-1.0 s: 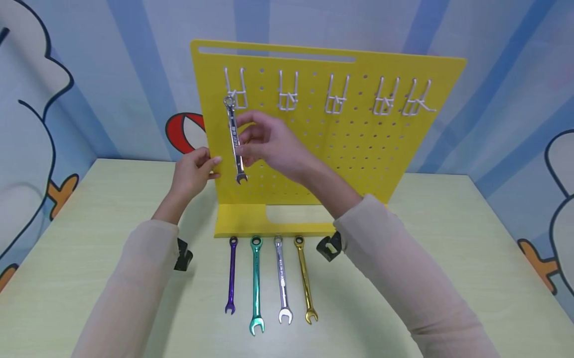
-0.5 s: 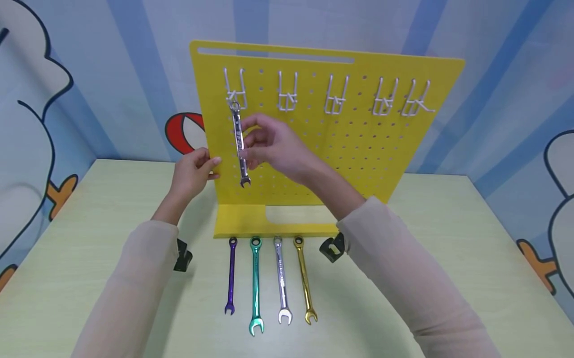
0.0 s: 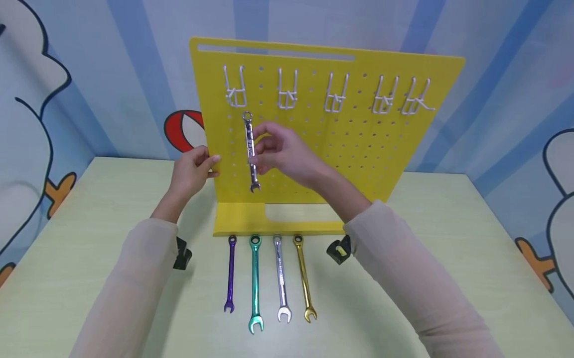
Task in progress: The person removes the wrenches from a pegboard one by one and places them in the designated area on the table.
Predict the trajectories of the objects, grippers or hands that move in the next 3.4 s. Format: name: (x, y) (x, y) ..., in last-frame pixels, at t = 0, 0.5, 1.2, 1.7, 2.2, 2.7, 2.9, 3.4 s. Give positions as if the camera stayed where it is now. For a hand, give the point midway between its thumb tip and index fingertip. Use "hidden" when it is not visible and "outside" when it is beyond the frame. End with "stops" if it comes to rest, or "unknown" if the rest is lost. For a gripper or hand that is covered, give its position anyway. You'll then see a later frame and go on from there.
small silver wrench: (251, 152) (269, 172) (295, 213) (311, 237) (318, 253) (322, 264) (322, 265) hidden
right hand: (253, 155) (270, 172) (294, 207) (307, 229) (314, 243) (317, 252) (317, 253) unknown

